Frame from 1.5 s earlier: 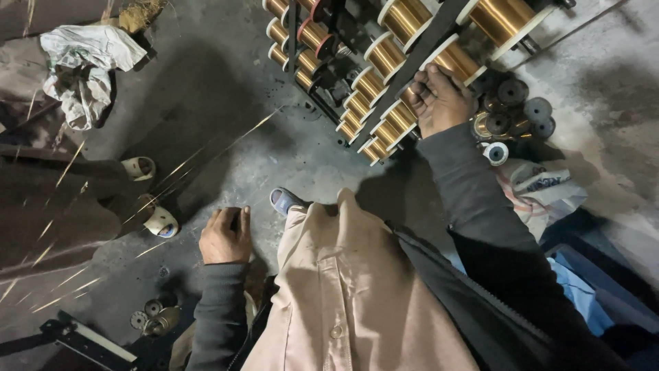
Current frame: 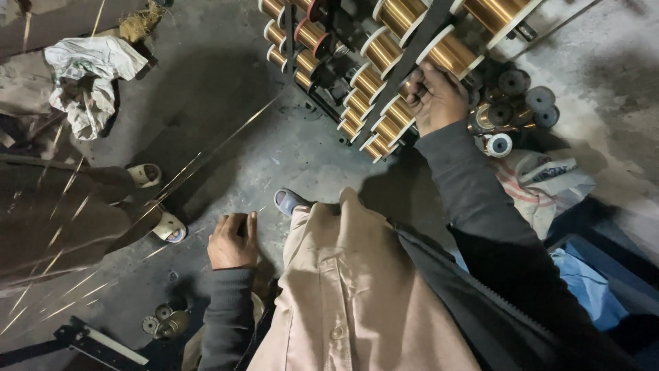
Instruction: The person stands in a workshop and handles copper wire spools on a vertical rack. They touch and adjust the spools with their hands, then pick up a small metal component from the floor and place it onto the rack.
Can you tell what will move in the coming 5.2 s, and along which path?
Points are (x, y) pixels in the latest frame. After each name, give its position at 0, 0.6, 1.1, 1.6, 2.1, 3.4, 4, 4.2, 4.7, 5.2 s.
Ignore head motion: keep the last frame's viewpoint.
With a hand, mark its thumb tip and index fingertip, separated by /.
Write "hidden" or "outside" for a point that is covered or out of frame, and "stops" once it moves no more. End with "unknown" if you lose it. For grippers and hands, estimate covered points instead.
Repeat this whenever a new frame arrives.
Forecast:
copper wire spool with white flanges: (451, 55) (450, 54) (451, 54) (451, 54) (451, 54) (421, 92) stops
left hand: (253, 215)/(248, 222) (253, 217)/(248, 225) (258, 217)/(252, 226) (258, 218)/(253, 227) (256, 218)/(250, 225) (232, 207)/(226, 196) (277, 210)/(265, 194) (284, 214)/(273, 205) (275, 223)/(268, 220) (268, 238)/(265, 236)
right hand: (427, 66)/(423, 68) (428, 65)/(426, 66) (428, 67)/(426, 69) (431, 66)/(431, 67) (443, 64)/(440, 67) (343, 145)/(342, 136) (318, 169)/(319, 167) (309, 182)/(311, 180) (391, 128)/(399, 125) (415, 107)/(415, 102)

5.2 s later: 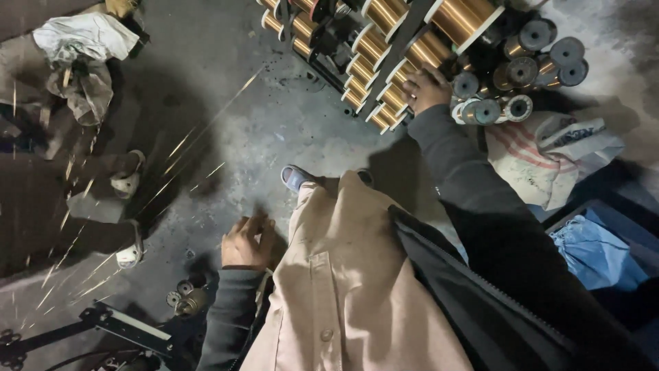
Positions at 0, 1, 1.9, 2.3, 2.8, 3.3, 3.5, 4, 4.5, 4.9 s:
right hand: (422, 72)/(423, 66) (472, 56)/(482, 53) (479, 43)/(478, 48) (481, 52)/(487, 55) (475, 42)/(486, 32) (481, 44)/(489, 39) (484, 45)/(488, 42) (505, 51)/(504, 44) (527, 55)/(518, 52) (470, 99)/(476, 88)

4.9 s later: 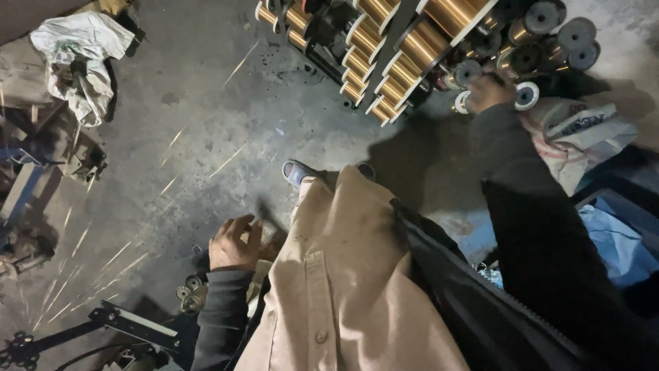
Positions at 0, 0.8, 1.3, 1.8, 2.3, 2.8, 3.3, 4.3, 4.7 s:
left hand: (260, 222)/(252, 218) (250, 227)/(240, 222) (236, 228)/(227, 226) (237, 228)/(228, 224) (235, 222)/(229, 216) (224, 221)/(223, 215) (217, 221)/(218, 213) (262, 213)/(255, 191) (257, 216)/(254, 211)
right hand: (469, 88)/(475, 76) (451, 88)/(443, 88) (442, 72)/(442, 71) (464, 95)/(465, 91) (493, 123)/(481, 122) (395, 121)/(398, 119) (363, 87)/(361, 88) (307, 155)/(308, 151) (318, 146)/(317, 146)

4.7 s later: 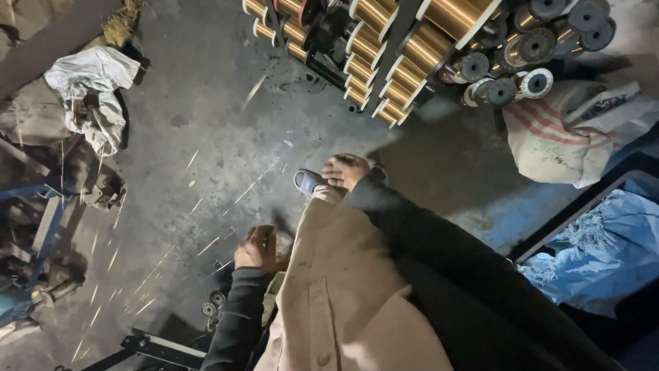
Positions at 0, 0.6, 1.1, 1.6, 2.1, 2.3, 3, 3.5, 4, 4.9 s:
left hand: (275, 234)/(272, 229) (268, 242)/(267, 237) (272, 242)/(270, 237) (277, 241)/(274, 235) (277, 239)/(272, 237) (276, 237)/(272, 234) (272, 240)/(269, 235) (272, 243)/(268, 238) (269, 246)/(263, 242) (267, 248)/(262, 244)
right hand: (330, 158)/(329, 158) (341, 156)/(342, 154) (357, 147)/(358, 143) (327, 180)/(318, 169) (317, 186)/(318, 184) (316, 183)/(318, 181) (324, 171)/(326, 168) (330, 166)/(332, 164) stops

